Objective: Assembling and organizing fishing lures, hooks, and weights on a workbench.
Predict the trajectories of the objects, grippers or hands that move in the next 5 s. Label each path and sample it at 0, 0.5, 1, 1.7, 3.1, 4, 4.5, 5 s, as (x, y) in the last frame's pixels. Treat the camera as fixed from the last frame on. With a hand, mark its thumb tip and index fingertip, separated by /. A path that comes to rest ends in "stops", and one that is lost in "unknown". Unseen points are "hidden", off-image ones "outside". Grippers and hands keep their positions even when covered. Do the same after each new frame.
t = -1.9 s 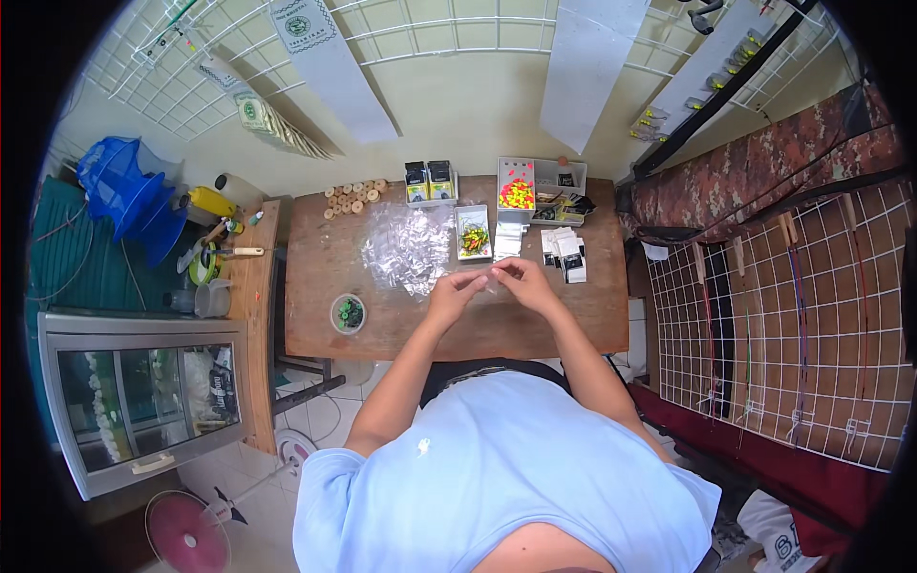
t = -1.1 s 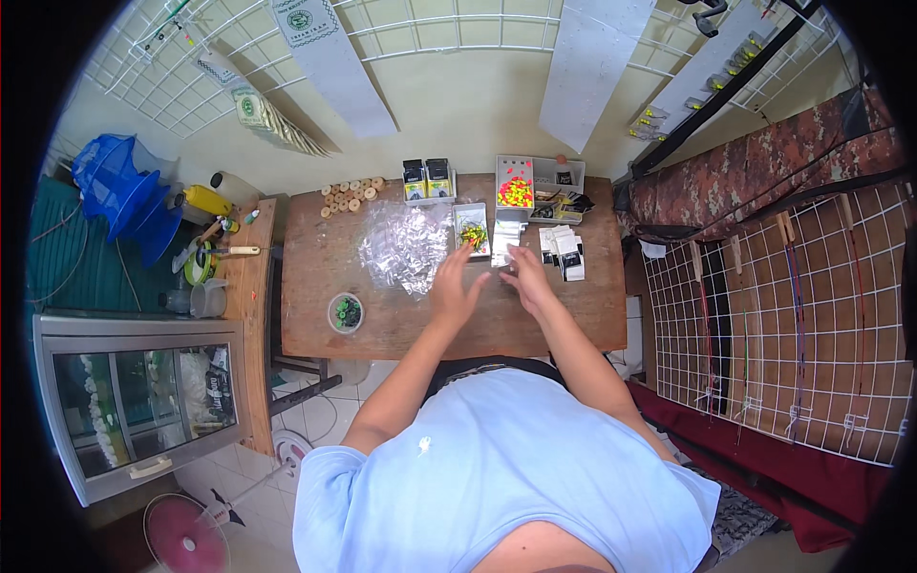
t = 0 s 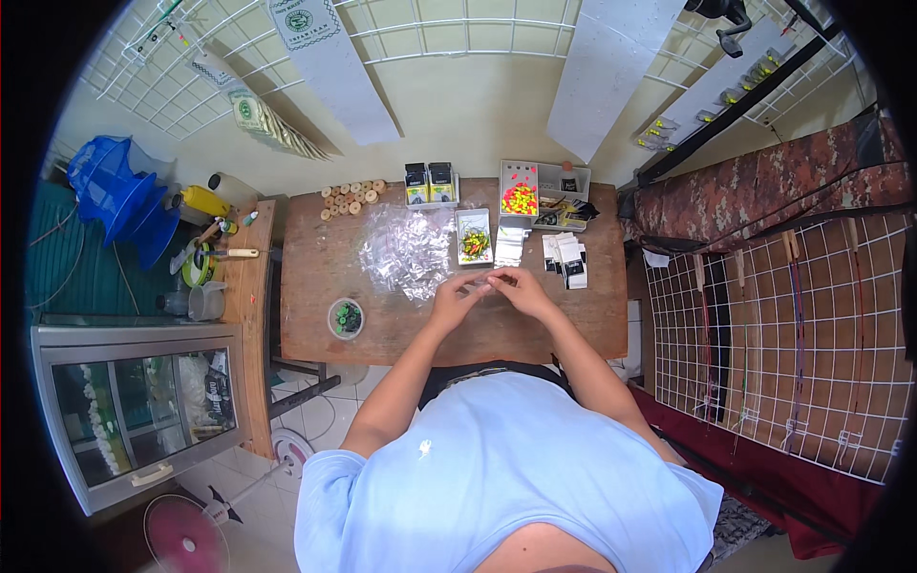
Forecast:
small yellow fishing float: hidden hidden hidden (494, 270) hidden (469, 286) hidden hidden
right hand: (489, 282)/(486, 279) (509, 242)/(510, 237) (520, 204)/(521, 199) (502, 272)/(500, 267) (528, 208)/(535, 206) (495, 278)/(494, 274) (502, 279)/(501, 275) (517, 254)/(519, 248)

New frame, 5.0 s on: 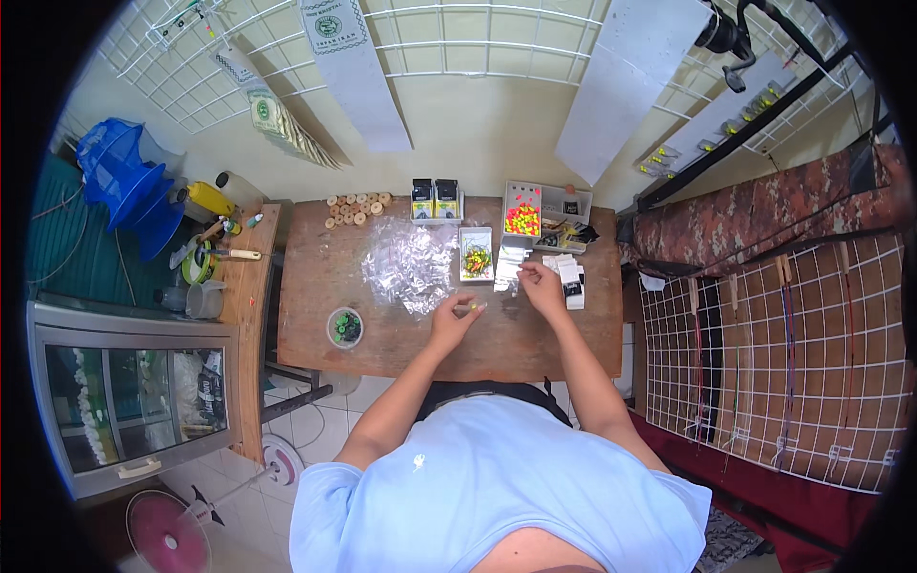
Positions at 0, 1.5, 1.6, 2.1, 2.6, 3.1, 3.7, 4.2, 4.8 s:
small clear plastic bag: (471, 307) (474, 300) (472, 302) (481, 308) (485, 307) (485, 308) stops
right hand: (516, 273)/(517, 267) (514, 219)/(515, 213) (516, 221)/(518, 216) (495, 308)/(493, 303) (498, 303)/(497, 301) (498, 308)/(496, 302) stops

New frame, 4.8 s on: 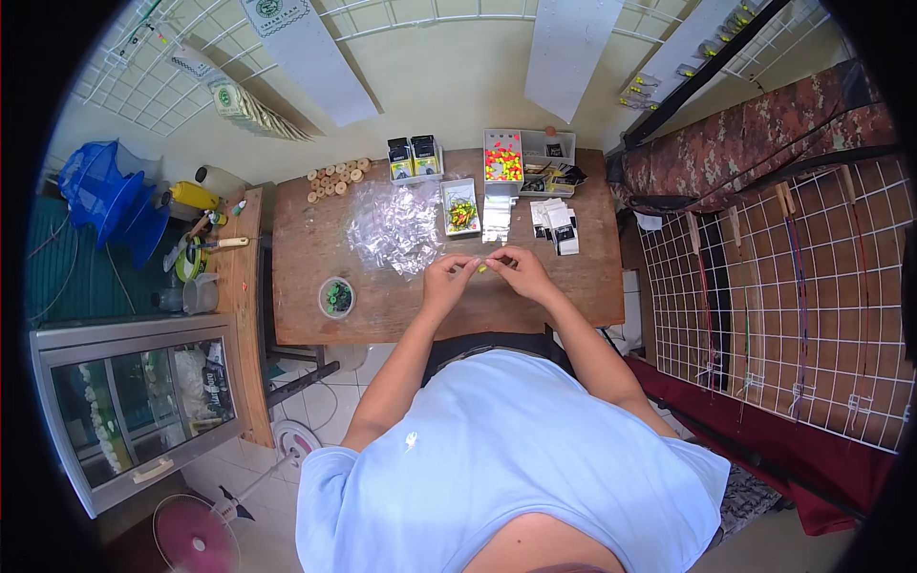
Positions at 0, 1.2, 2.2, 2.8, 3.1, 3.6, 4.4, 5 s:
small clear plastic bag: (481, 265) (482, 260) (487, 258) (492, 265) (504, 268) stops
left hand: (476, 264)/(474, 261) (486, 271)/(478, 251) (481, 269)/(478, 259) (486, 263)/(486, 257) (501, 264)/(501, 260) (504, 262)/(501, 256) (503, 260)/(502, 255) (508, 267)/(506, 257)
right hand: (489, 264)/(489, 260) (492, 257)/(495, 255) (494, 256)/(491, 251) (502, 266)/(501, 261) (509, 269)/(509, 264) (518, 265)/(517, 260) (512, 257)/(509, 254) (514, 265)/(511, 260)

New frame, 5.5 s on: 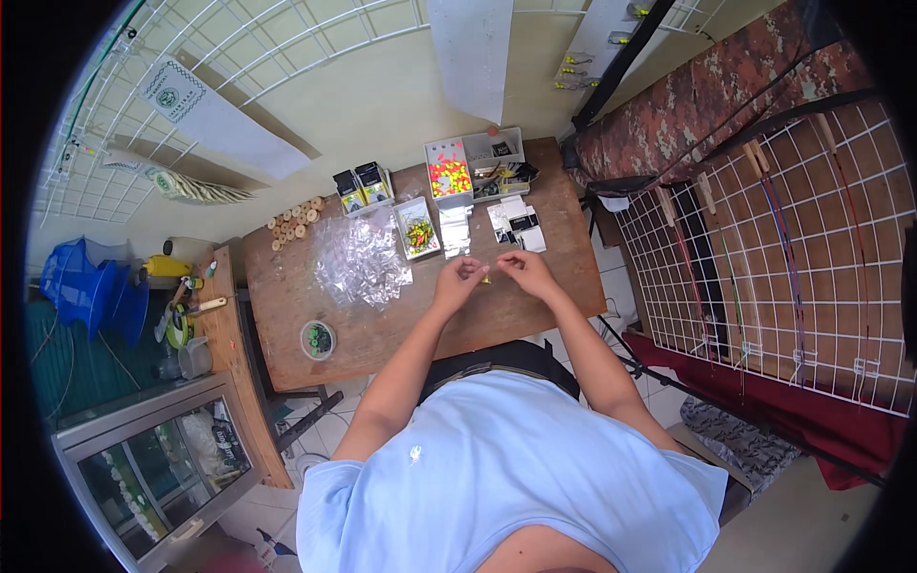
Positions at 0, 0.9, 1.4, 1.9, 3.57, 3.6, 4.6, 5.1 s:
small clear plastic bag: (487, 274) hidden hidden hidden hidden hidden hidden (491, 254)
stack of packaging cards: (516, 225) (524, 227) (521, 229) (510, 215) (502, 226) (504, 225) (523, 246) (527, 192)
left hand: (487, 269)/(480, 267) (519, 232)/(509, 229) (520, 234)/(503, 230) (510, 222)/(492, 218) (502, 232)/(503, 234) (502, 231)/(502, 233) (516, 261)/(508, 253) (511, 208)/(507, 199)
right hand: (500, 265)/(498, 262) (530, 236)/(543, 222) (528, 244)/(541, 233) (511, 229)/(520, 213) (527, 233)/(532, 214) (527, 233)/(529, 219) (531, 260)/(536, 245) (532, 208)/(535, 199)

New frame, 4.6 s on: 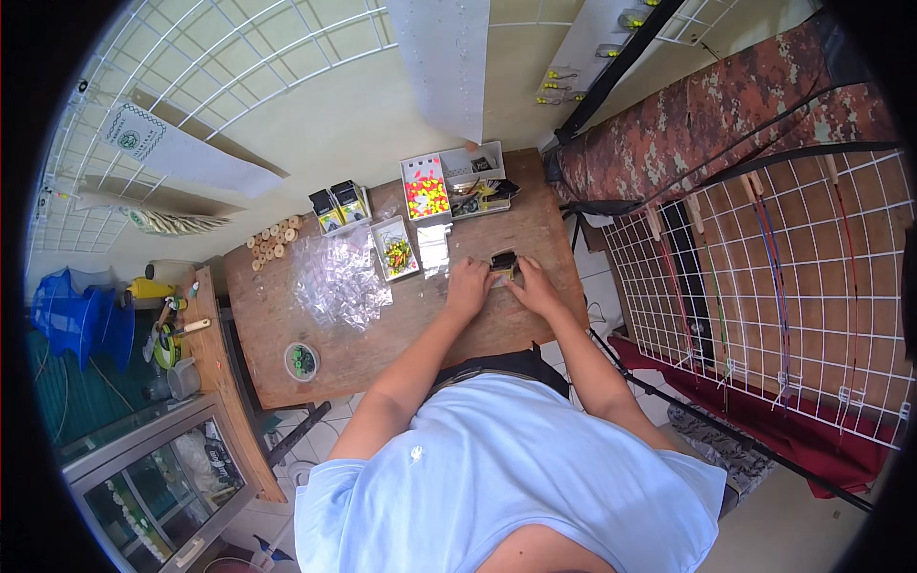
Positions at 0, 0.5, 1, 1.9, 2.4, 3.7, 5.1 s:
stack of packaging cards: (503, 264) (507, 207) (500, 201) (497, 197) (495, 189) stops
left hand: (496, 278)/(488, 270) (490, 225)/(486, 215) (488, 229)/(484, 212) (488, 209)/(481, 206) (482, 210)/(483, 209) (470, 280)/(455, 265) (471, 299)/(464, 280)
right hand: (512, 276)/(517, 260) (512, 222)/(515, 213) (513, 211)/(511, 194) (506, 206)/(506, 192) (505, 204)/(512, 199) (470, 268)/(476, 259) (480, 287)/(480, 285)

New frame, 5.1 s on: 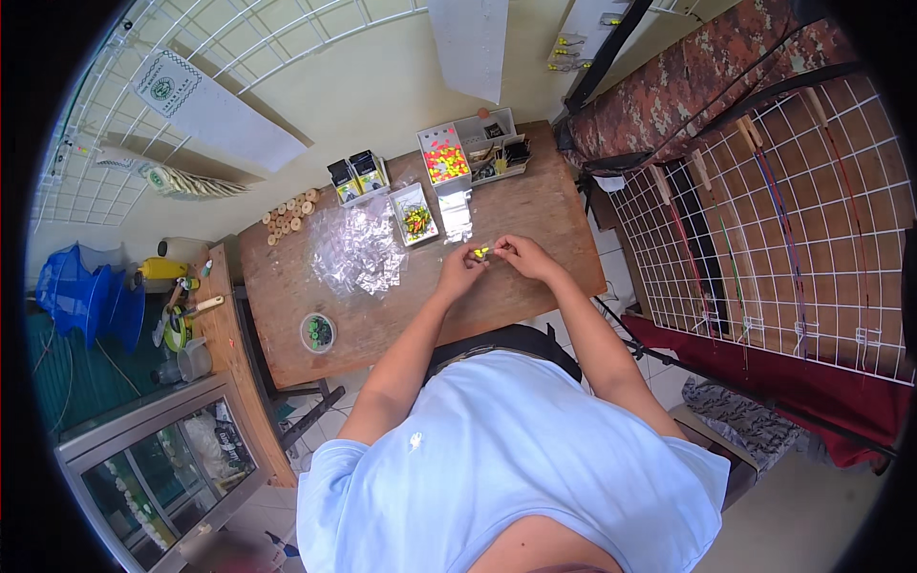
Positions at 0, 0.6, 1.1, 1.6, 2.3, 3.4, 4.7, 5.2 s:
small clear plastic bag: (481, 254) (480, 258) (484, 254) (490, 219) (484, 198) stops
small clear plastic bag: hidden hidden hidden hidden hidden (398, 276) (401, 269) (417, 261)
left hand: (489, 267)/(481, 248) (484, 270)/(477, 254) (481, 250)/(479, 246) (484, 216)/(478, 213) (485, 212)/(477, 205) (404, 280)/(398, 275) (393, 265)/(400, 264) (414, 265)/(415, 257)
right hand: (497, 253)/(497, 251) (497, 254)/(496, 250) (494, 246)/(493, 234) (492, 218)/(492, 217) (490, 201)/(492, 198) (434, 260)/(434, 254) (407, 270)/(408, 267) (419, 260)/(418, 251)

